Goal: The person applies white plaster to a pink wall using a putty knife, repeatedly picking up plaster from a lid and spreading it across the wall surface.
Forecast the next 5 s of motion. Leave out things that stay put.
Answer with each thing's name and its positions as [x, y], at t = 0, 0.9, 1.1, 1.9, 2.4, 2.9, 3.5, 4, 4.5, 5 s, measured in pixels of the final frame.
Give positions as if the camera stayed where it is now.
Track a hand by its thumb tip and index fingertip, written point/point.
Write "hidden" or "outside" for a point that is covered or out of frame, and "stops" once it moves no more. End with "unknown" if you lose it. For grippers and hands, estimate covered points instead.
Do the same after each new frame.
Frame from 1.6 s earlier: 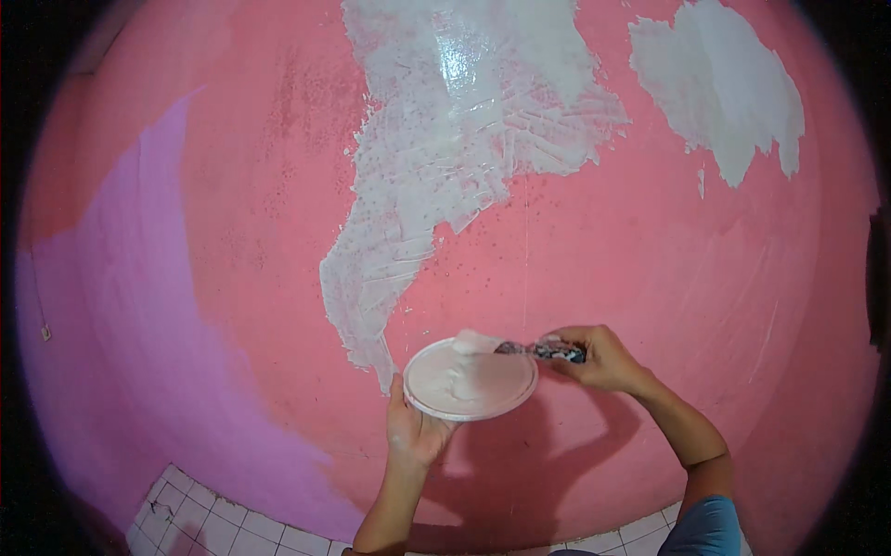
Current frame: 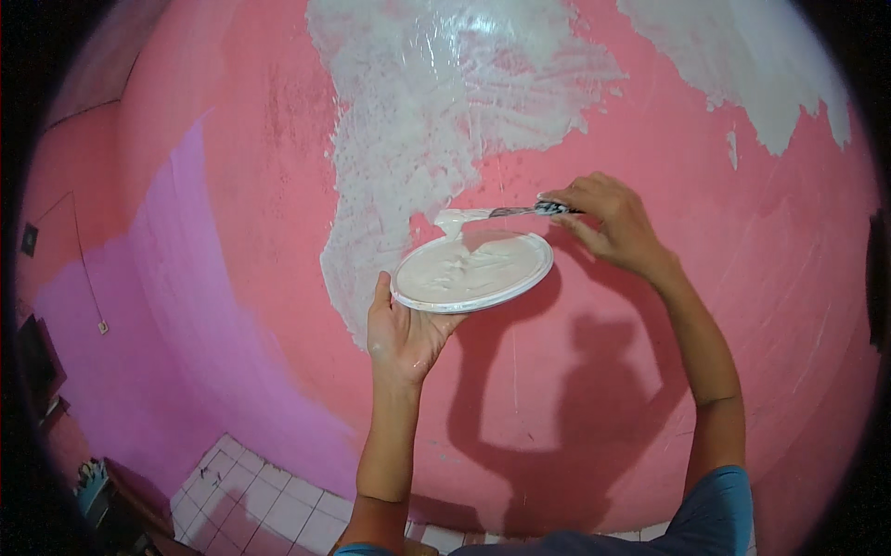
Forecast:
round white plastic lid with plaster: [471, 271] [514, 385] [518, 387] [452, 206] [454, 164] [471, 203] [478, 267] [491, 287] [493, 297] [494, 306]
putty knife with black handle: [512, 213] [560, 358] [554, 359] [491, 131] [496, 16] [497, 12] [511, 27] [550, 64] [558, 94] [550, 77]
left hand: [387, 274]/[437, 249] [438, 364]/[486, 358] [446, 366]/[495, 358] [367, 214]/[419, 190] [372, 166]/[421, 139] [383, 201]/[442, 182] [391, 253]/[447, 237] [404, 269]/[459, 256] unknown
right hand: [567, 216]/[555, 193] [599, 356]/[585, 341] [589, 367]/[577, 349] [547, 146]/[536, 128] [531, 17]/[523, 10] [526, 24]/[523, 17] [549, 45]/[532, 27] [587, 92]/[564, 69] [588, 115]/[567, 96] [580, 100]/[559, 78]

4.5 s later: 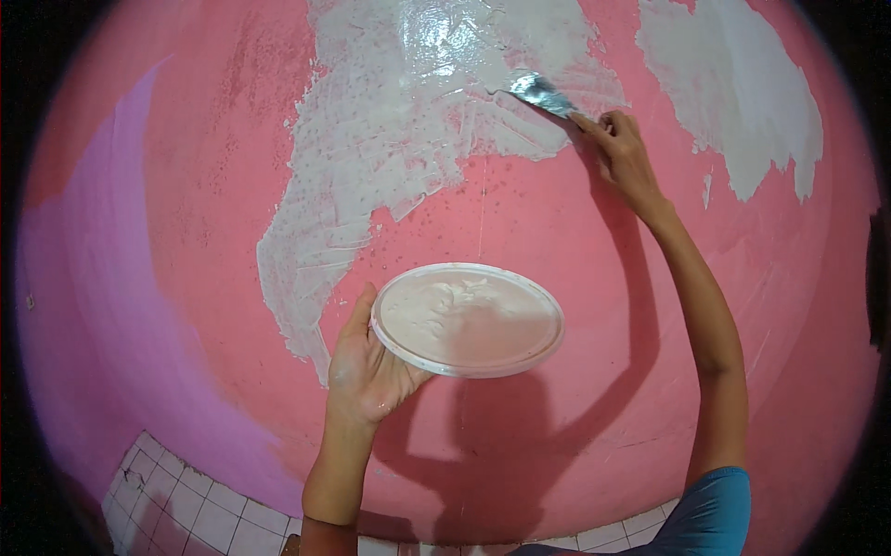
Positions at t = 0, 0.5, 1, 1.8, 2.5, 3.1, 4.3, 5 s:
round white plastic lid with plaster: [470, 314] [470, 324] [452, 350] [404, 383] [398, 390] [397, 392] [394, 387] [374, 392]
putty knife with black handle: [560, 106] [555, 87] [510, 14] [515, 123] [487, 105] [474, 34] [464, 13] [443, 60]
right hand: [584, 134]/[570, 110] [579, 116]/[565, 90] [531, 46]/[521, 21] [529, 152]/[524, 121] [496, 131]/[493, 103] [476, 55]/[476, 31] [465, 30]/[468, 11] [447, 66]/[447, 45]

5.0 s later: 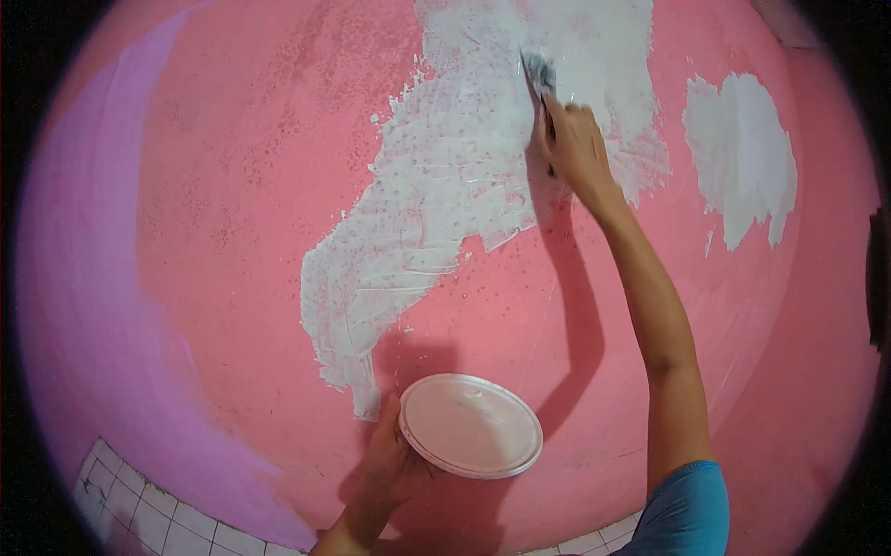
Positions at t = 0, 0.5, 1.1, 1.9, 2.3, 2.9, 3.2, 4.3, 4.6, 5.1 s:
round white plastic lid with plaster: [471, 425] [475, 429] [474, 435] [486, 435] [505, 436] [501, 437] [510, 438] [527, 419] [532, 418] [541, 416]
putty knife with black handle: [544, 100] [541, 74] [543, 54] [563, 174] [605, 102] [603, 153] [605, 152] [630, 131] [610, 124] [626, 76]
left hand: [394, 392]/[448, 386] [395, 398]/[452, 392] [394, 405]/[452, 396] [406, 404]/[461, 399] [432, 407]/[479, 401] [419, 406]/[475, 400] [428, 408]/[483, 404] [454, 399]/[500, 393] [459, 399]/[504, 394] [467, 399]/[510, 391]
right hand: [548, 108]/[551, 87] [539, 85]/[542, 70] [544, 70]/[546, 54] [567, 195]/[569, 168] [597, 117]/[604, 91] [600, 178]/[607, 146] [602, 167]/[604, 144] [626, 153]/[633, 123] [614, 141]/[613, 117] [626, 89]/[626, 65]

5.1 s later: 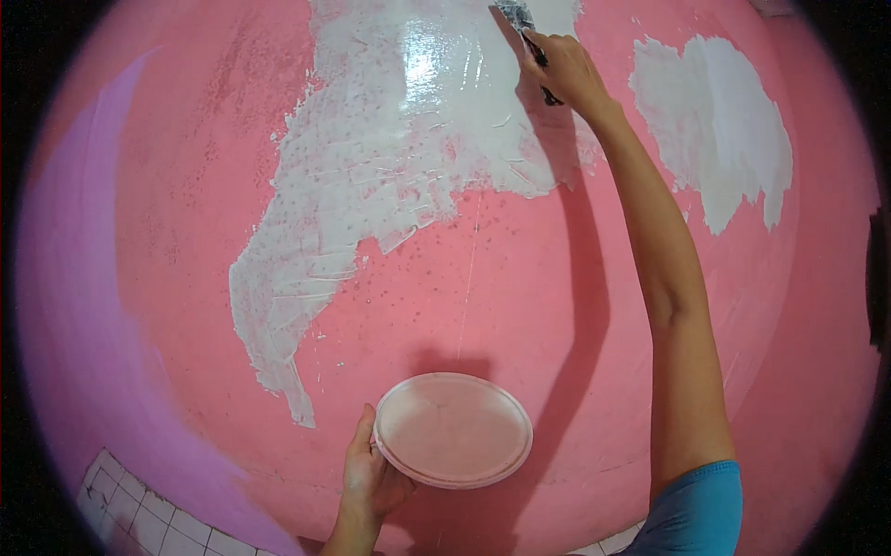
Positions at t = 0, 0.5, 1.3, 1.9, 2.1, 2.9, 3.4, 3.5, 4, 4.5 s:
round white plastic lid with plaster: [452, 430] [456, 433] [432, 449] [413, 461] [417, 460] [423, 453] [441, 449] [446, 445] [465, 432] [478, 432]
putty knife with black handle: [530, 44] [562, 107] [530, 37] [500, 205] [505, 93] [528, 114] [532, 193] [530, 132] [564, 203] [548, 176]
right hand: [532, 59]/[528, 33] [562, 127]/[559, 98] [518, 54]/[526, 36] [503, 235]/[506, 192] [498, 113]/[507, 77] [526, 136]/[531, 104] [537, 227]/[535, 191] [536, 163]/[536, 131] [573, 235]/[571, 200] [555, 194]/[554, 168]

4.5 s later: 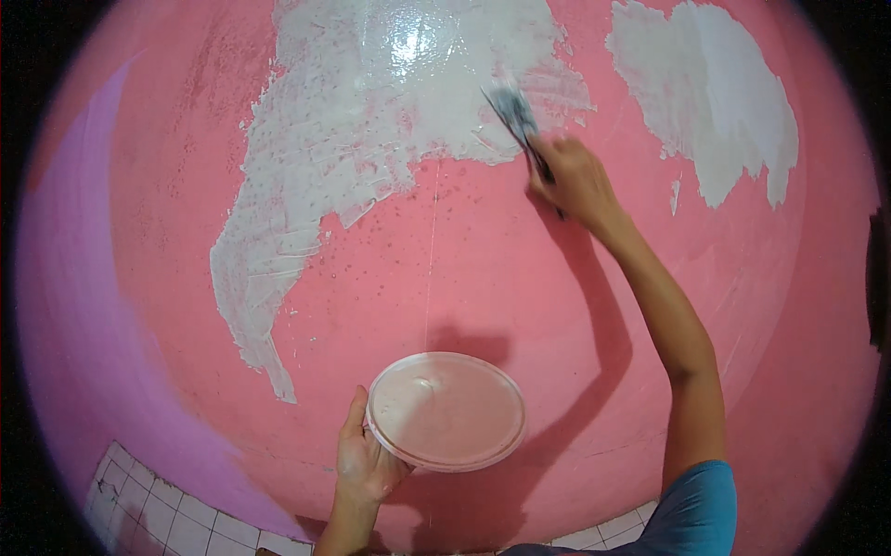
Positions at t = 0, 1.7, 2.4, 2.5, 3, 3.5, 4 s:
round white plastic lid with plaster: [445, 411] [473, 422] [470, 425] [472, 422] [438, 421] [405, 420] [385, 424]
putty knife with black handle: [529, 142] [538, 172] [555, 130] [499, 69] [550, 156] [483, 24] [522, 126]
left hand: [356, 391]/[408, 380] [380, 418]/[435, 400] [376, 430]/[431, 406] [376, 424]/[433, 400] [348, 410]/[402, 394] [322, 404]/[367, 395] [307, 402]/[355, 396]
right hand: [537, 161]/[535, 133] [558, 204]/[551, 181] [567, 159]/[563, 134] [518, 94]/[511, 68] [573, 177]/[559, 153] [489, 43]/[486, 18] [532, 161]/[529, 120]

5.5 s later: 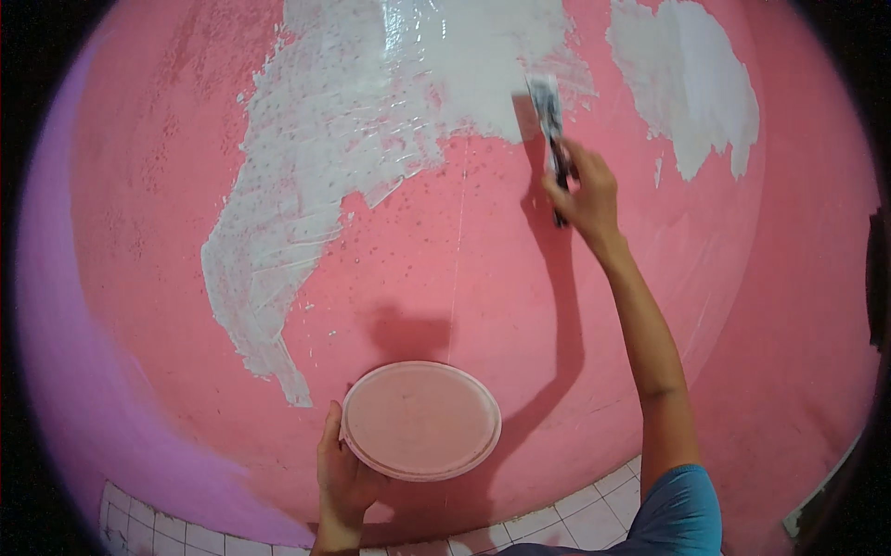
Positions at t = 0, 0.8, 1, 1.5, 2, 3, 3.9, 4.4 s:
round white plastic lid with plaster: [420, 421] [429, 417] [438, 424] [445, 423] [425, 429] [396, 471] [379, 440] [368, 328]
putty knife with black handle: [553, 139] [564, 136] [537, 188] [543, 192] [452, 357] [429, 425] [430, 417] [405, 266]
left hand: [335, 403]/[385, 389] [331, 414]/[378, 394] [338, 422]/[391, 400] [348, 433]/[396, 404] [339, 443]/[384, 415] [328, 452]/[372, 445] [296, 419]/[341, 409] [269, 296]/[327, 283]
right hand: [555, 171]/[563, 141] [557, 160]/[568, 129] [538, 216]/[544, 184] [540, 220]/[546, 191] [490, 354]/[462, 347] [466, 411]/[448, 409] [466, 426]/[453, 402] [454, 282]/[445, 256]

